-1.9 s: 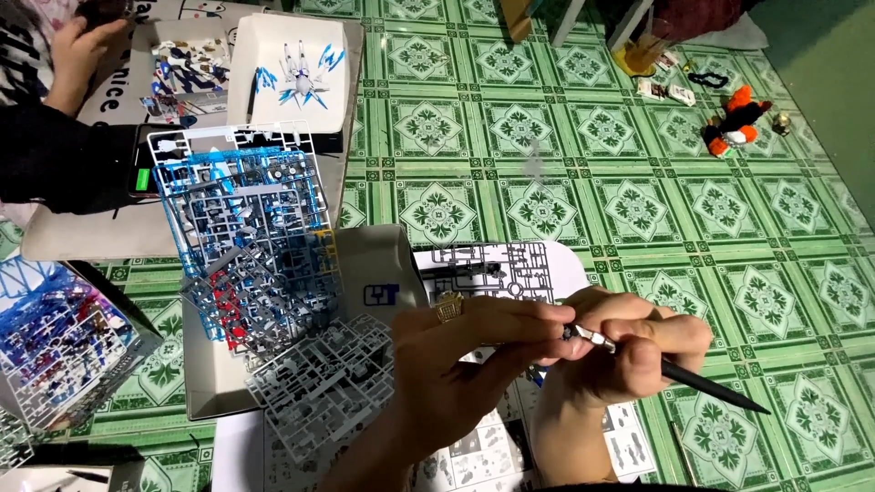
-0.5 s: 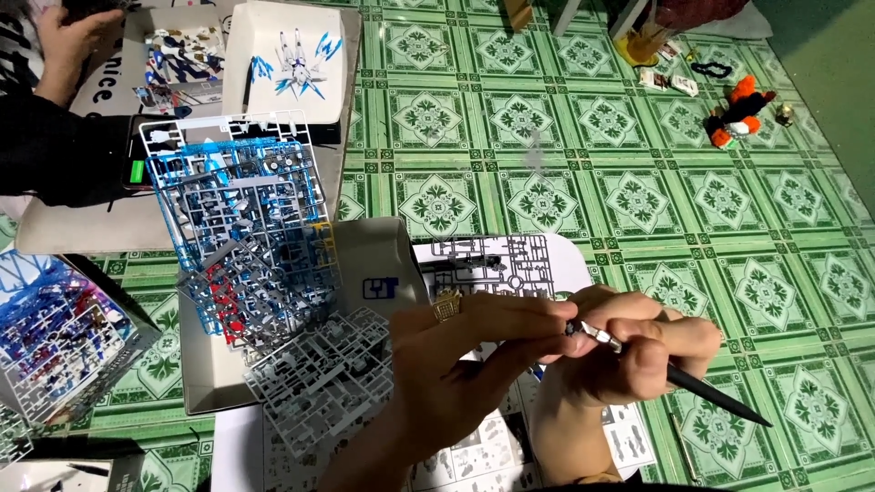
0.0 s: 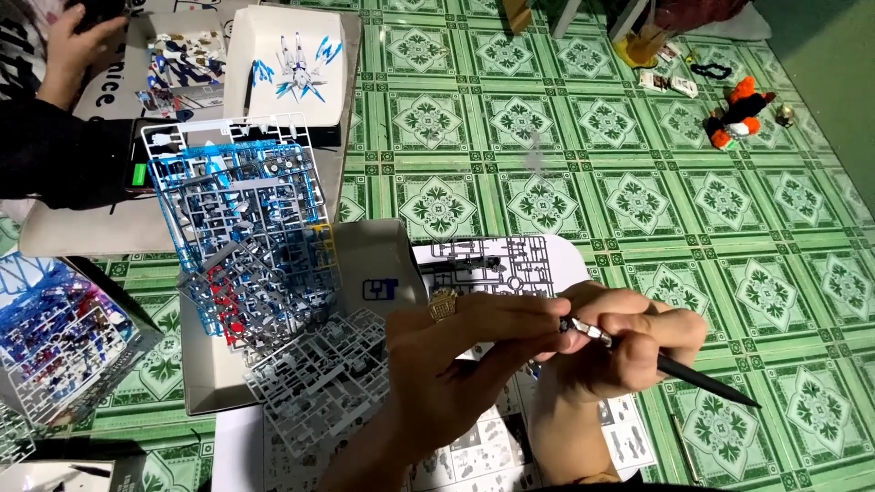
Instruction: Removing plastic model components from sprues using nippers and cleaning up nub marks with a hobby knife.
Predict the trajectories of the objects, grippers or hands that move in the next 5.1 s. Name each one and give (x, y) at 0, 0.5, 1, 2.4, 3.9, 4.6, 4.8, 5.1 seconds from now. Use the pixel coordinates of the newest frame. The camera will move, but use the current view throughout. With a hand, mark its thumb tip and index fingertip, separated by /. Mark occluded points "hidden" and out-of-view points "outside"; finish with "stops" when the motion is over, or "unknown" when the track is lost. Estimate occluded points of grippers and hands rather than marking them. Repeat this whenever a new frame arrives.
black hobby knife: (663, 362) (680, 402) (676, 353) (683, 374) (658, 384) (657, 383) (655, 379) (669, 372)
left hand: (558, 346)/(553, 326) (550, 336)/(543, 314) (547, 334)/(545, 304) (553, 339)/(547, 307) (543, 332)/(547, 312) stops
right hand: (641, 339)/(628, 336) (670, 421)/(671, 349) (638, 337)/(636, 309) (643, 354)/(635, 314) (624, 340)/(617, 331) (623, 349)/(606, 327) (621, 345)/(602, 332) (643, 355)/(621, 328)

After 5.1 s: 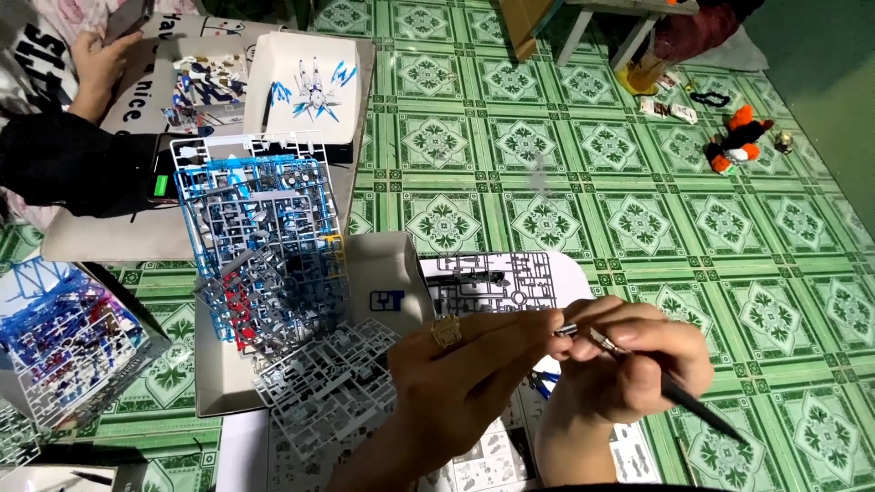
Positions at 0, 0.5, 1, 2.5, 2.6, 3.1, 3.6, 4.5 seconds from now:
black hobby knife: (669, 387) (666, 393) (674, 386) (647, 386) (647, 387) (641, 384) (639, 379) (661, 392)
small dark gray model part: (565, 331) (555, 317) (558, 316) (557, 321) (557, 320) (556, 318) (553, 313) (545, 313)
left hand: (545, 347)/(550, 320) (542, 330)/(543, 305) (548, 341)/(543, 307) (540, 343)/(541, 324) (540, 343)/(541, 324) (536, 337)/(538, 321) (533, 338)/(538, 322) (535, 333)/(527, 308)
right hand: (643, 370)/(623, 344) (656, 359)/(647, 319) (637, 347)/(632, 333) (601, 350)/(594, 325) (599, 351)/(594, 325) (597, 346)/(590, 324) (591, 337)/(585, 320) (644, 358)/(609, 311)

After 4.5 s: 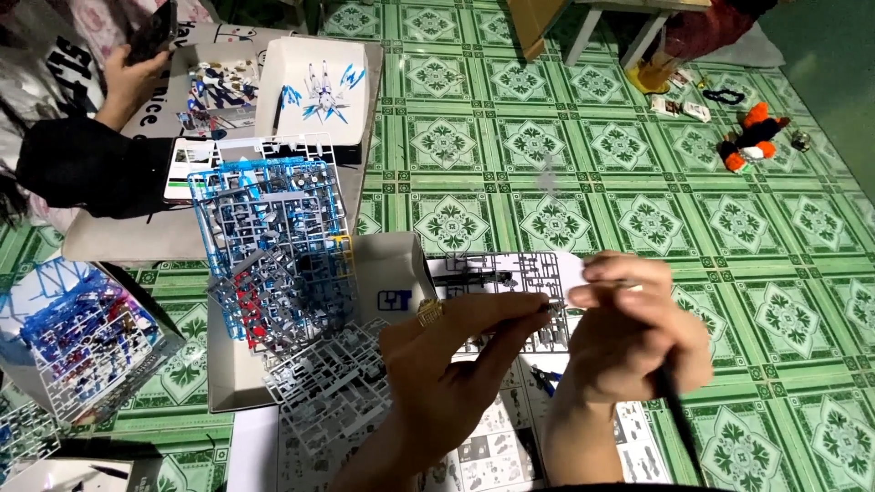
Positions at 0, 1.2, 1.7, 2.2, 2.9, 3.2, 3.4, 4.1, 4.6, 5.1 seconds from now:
black hobby knife: (666, 383) hidden hidden hidden (470, 379) stops
small dark gray model part: (550, 306) hidden outside hidden hidden hidden hidden hidden outside (606, 447)
gray sanding stick: hidden hidden outside outside outside outside outside (593, 454) outside (546, 451)
left hand: (540, 326)/(531, 301) (464, 475)/(464, 458) outside outside outside outside outside outside outside (522, 468)/(537, 453)
right hand: (651, 353)/(616, 305) (516, 375)/(484, 335) unknown

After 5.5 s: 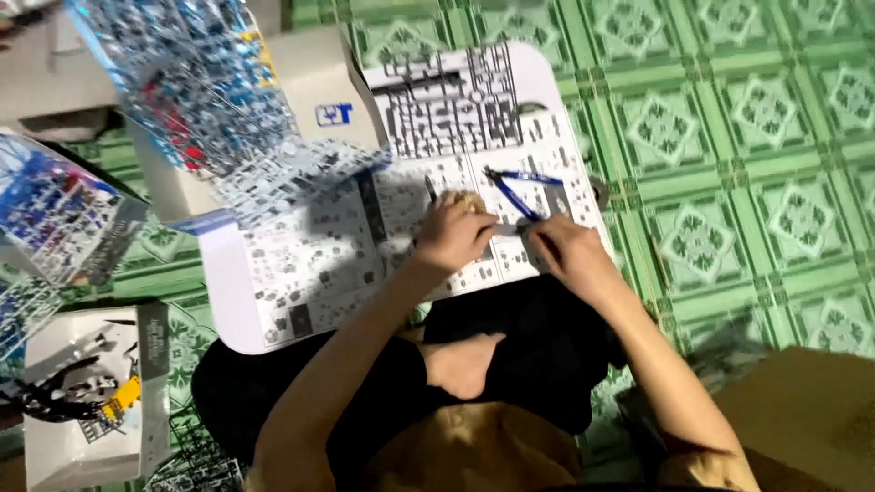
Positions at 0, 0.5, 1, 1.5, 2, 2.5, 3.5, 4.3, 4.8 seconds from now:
small dark gray model part: (525, 230) (533, 216) (533, 220) (531, 220) hidden hidden hidden (532, 217) (628, 222)
gray sanding stick: (503, 230) (513, 216) (512, 217) (511, 216) (517, 216) (518, 218) (509, 216) (509, 215) (519, 212)
left hand: (492, 228)/(493, 223) (504, 222)/(499, 218) (500, 221)/(494, 216) (501, 220)/(497, 215) (505, 218)/(503, 212) (509, 216)/(507, 213) (504, 216)/(498, 212) stops
right hand: (535, 236)/(533, 234) (540, 225)/(537, 225) (547, 222)/(541, 223) (545, 225)/(541, 224) (552, 226)/(551, 228) (550, 230)/(558, 233) (527, 221)/(536, 227) (543, 227)/(549, 231) (634, 214)/(620, 218)

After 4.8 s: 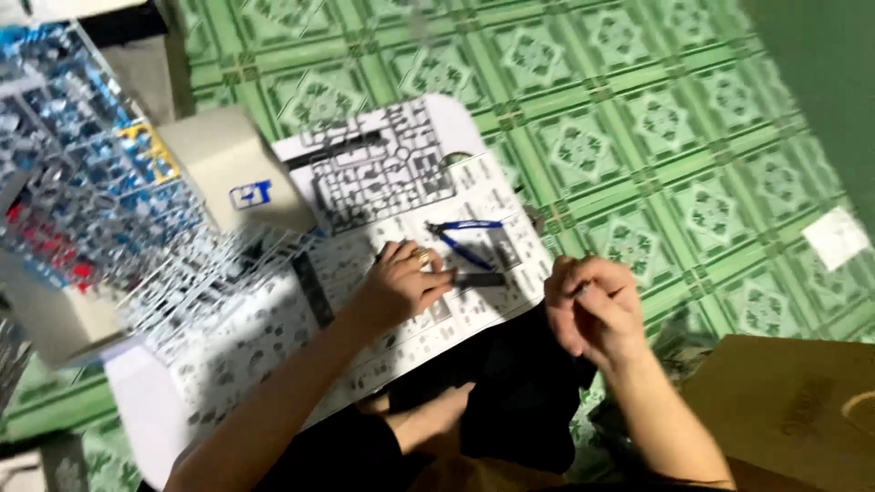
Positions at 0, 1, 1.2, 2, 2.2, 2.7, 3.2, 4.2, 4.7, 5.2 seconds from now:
small dark gray model part: (580, 288) (558, 325) (556, 334) (474, 277) (467, 279) (471, 277) (470, 275) (469, 277) (488, 288) (555, 292)
right hand: (584, 281)/(571, 284) (571, 326)/(561, 316) (564, 337)/(560, 323) (489, 288)/(492, 285) (485, 284)/(482, 283) (493, 284)/(482, 277) (491, 284)/(480, 274) (494, 285)/(480, 276) (505, 292)/(495, 285) (561, 297)/(547, 282)

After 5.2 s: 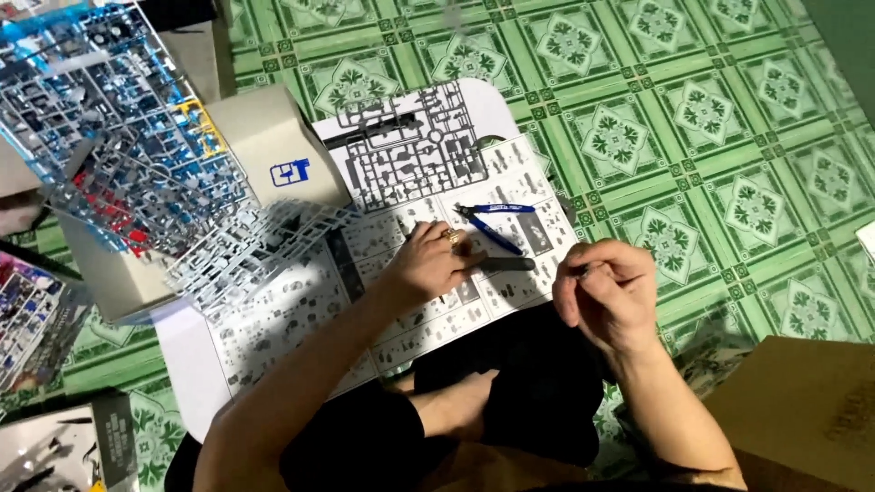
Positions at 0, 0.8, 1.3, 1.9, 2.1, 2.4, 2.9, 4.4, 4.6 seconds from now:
small dark gray model part: (582, 273) (508, 247) (485, 239) (554, 277) (571, 293) (574, 307) (503, 254) (501, 260) (512, 261)
left hand: (473, 276)/(466, 274) (478, 256)/(488, 240) (476, 248)/(483, 238) (475, 282)/(475, 270) (477, 279)/(485, 270) (483, 283)/(483, 267) (487, 289)/(491, 261) stops
right hand: (589, 278)/(574, 263) (514, 252)/(511, 244) (484, 246)/(486, 241) (558, 276)/(540, 267) (574, 291)/(558, 284) (581, 307)/(566, 305) (517, 261)/(513, 256) (520, 266)/(511, 260) (526, 269)/(517, 262)

